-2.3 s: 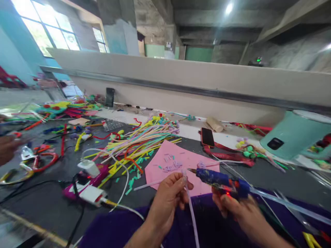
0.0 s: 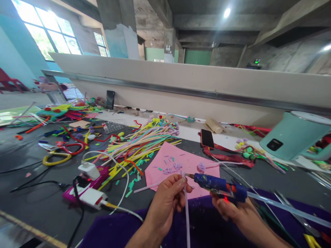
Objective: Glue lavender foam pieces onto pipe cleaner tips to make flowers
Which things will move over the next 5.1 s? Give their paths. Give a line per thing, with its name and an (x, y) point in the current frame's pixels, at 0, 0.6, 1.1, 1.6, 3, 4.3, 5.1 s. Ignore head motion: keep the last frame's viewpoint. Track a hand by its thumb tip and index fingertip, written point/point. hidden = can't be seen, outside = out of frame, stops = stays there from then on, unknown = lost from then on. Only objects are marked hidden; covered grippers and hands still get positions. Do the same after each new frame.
blue hot glue gun: (221, 187) (221, 187) (220, 188) (215, 196) (210, 194) stops
lavender pipe cleaner with flower tip: (187, 208) (187, 208) (185, 209) (178, 204) (167, 198) (166, 203) (173, 204)
small lavender foam piece: hidden hidden hidden hidden hidden (182, 165) (187, 173)
left hand: (186, 178)/(189, 187) (186, 179)/(189, 188) (184, 177)/(187, 187) (176, 173)/(178, 179) (163, 167)/(164, 170) (161, 166)/(162, 168) (172, 171)/(175, 179)
right hand: (217, 198)/(221, 215) (217, 198)/(217, 212) (217, 200)/(217, 211) (229, 206)/(215, 189) (182, 162)/(180, 164) (188, 166)/(182, 165) (187, 167)/(186, 171)

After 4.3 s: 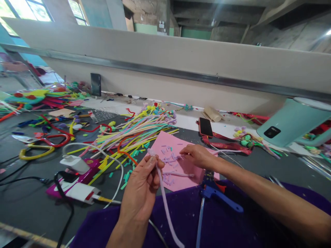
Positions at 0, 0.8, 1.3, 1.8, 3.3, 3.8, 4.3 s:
lavender pipe cleaner with flower tip: (164, 198) (172, 199) (189, 201) (192, 204) (189, 203) (194, 199) (191, 208)
small lavender foam piece: (180, 155) (186, 164) (193, 174) (191, 174) (192, 181) (194, 188) (196, 195)
left hand: (157, 158)/(158, 160) (170, 163)/(174, 172) (190, 173)/(191, 180) (191, 174)/(191, 179) (191, 177)/(189, 183) unknown
right hand: (186, 155)/(180, 155) (186, 158)/(185, 162) (196, 175)/(195, 175) (197, 177)/(192, 180) (194, 185)/(197, 189) (209, 216)/(203, 217) (201, 194)/(201, 201)

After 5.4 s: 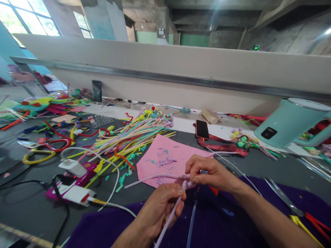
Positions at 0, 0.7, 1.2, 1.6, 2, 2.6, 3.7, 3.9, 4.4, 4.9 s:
lavender pipe cleaner with flower tip: (171, 216) (164, 223) (164, 223) (176, 212) (174, 213) (170, 217) (173, 217) (175, 211) (197, 207) (216, 209)
left hand: (183, 190)/(185, 198) (186, 196)/(188, 205) (187, 195)/(188, 204) (183, 186)/(179, 196) (184, 187)/(178, 195) (186, 190)/(180, 200) (186, 190)/(181, 198) (180, 184)/(177, 188) (175, 185)/(175, 173) (172, 190)/(174, 172)
right hand: (192, 182)/(193, 184) (192, 188)/(192, 190) (192, 189)/(190, 188) (191, 167)/(190, 169) (188, 182)/(184, 180) (188, 193)/(182, 183) (189, 189)/(182, 178) (185, 182)/(184, 181) (182, 189)/(181, 192) (187, 192)/(185, 197)

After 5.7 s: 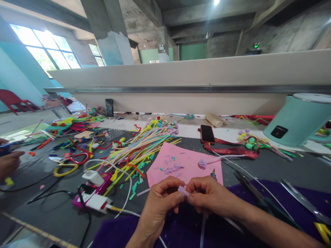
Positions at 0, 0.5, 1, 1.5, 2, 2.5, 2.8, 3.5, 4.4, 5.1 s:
lavender pipe cleaner with flower tip: (212, 208) (213, 209) (214, 203) (209, 208) (181, 217) (178, 218) (171, 222) (171, 224) (175, 223) (175, 224)
left hand: (185, 194)/(185, 186) (182, 191)/(179, 175) (178, 181)/(177, 196) (190, 191)/(194, 187) (180, 182)/(179, 194) (185, 187)/(184, 199) (188, 193)/(189, 202) (190, 193)/(190, 202) stops
right hand: (187, 198)/(188, 201) (190, 195)/(191, 204) (190, 181)/(190, 188) (190, 190)/(185, 190) (192, 179)/(191, 179) (195, 175)/(194, 176) (196, 192)/(188, 179) (196, 196)/(191, 190) (196, 195)/(189, 188) (196, 194)/(192, 194)

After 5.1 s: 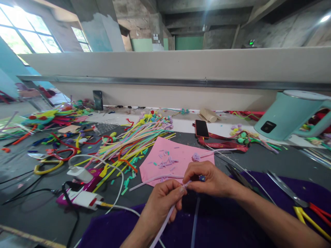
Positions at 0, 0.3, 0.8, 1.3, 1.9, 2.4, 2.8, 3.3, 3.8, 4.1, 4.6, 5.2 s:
lavender pipe cleaner with flower tip: (168, 218) (167, 217) (168, 209) (169, 211) (169, 211) (162, 211) (165, 212) (163, 208) (156, 208) (146, 210) (143, 207) (144, 206)
left hand: (186, 187)/(184, 196) (185, 184)/(183, 194) (178, 180)/(176, 187) (181, 184)/(177, 187) (182, 184)/(179, 188) (177, 182)/(175, 189) (180, 183)/(176, 191) (170, 179)/(167, 186) (162, 174)/(159, 175) (152, 172)/(151, 175) (146, 171)/(146, 175) (148, 170)/(147, 174)
right hand: (189, 188)/(185, 188) (189, 189)/(182, 183) (188, 172)/(189, 174) (188, 180)/(183, 174) (190, 181)/(181, 176) (185, 177)/(184, 180) (188, 180)/(179, 172) (190, 163)/(186, 161) (191, 165)/(188, 167) (188, 166)/(185, 169) (177, 160)/(176, 162) (175, 159)/(173, 161)

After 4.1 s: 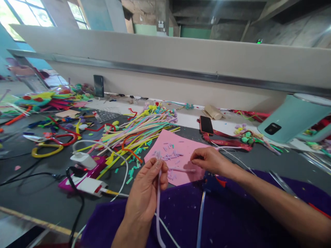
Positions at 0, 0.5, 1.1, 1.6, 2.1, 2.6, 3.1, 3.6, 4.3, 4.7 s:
lavender pipe cleaner with flower tip: (158, 199) (154, 196) (156, 195) (155, 195) (157, 197) (169, 201) (175, 200) (173, 202) stops
small lavender foam piece: hidden hidden hidden hidden (177, 146) (181, 169) (184, 169) (182, 168) (185, 165) (182, 171)
left hand: (163, 162)/(162, 165) (157, 161)/(156, 165) (159, 160)/(158, 164) (158, 161)/(158, 166) (160, 161)/(159, 166) (177, 166)/(175, 171) (183, 169)/(184, 175) (181, 168)/(182, 177) (180, 167)/(180, 175) (181, 168)/(182, 174)
right hand: (195, 160)/(192, 163) (183, 153)/(181, 155) (181, 152)/(179, 154) (170, 146)/(169, 143) (180, 147)/(177, 146) (184, 168)/(184, 170) (187, 170)/(186, 175) (184, 170)/(183, 171) (188, 163)/(184, 167) (183, 174)/(183, 171)

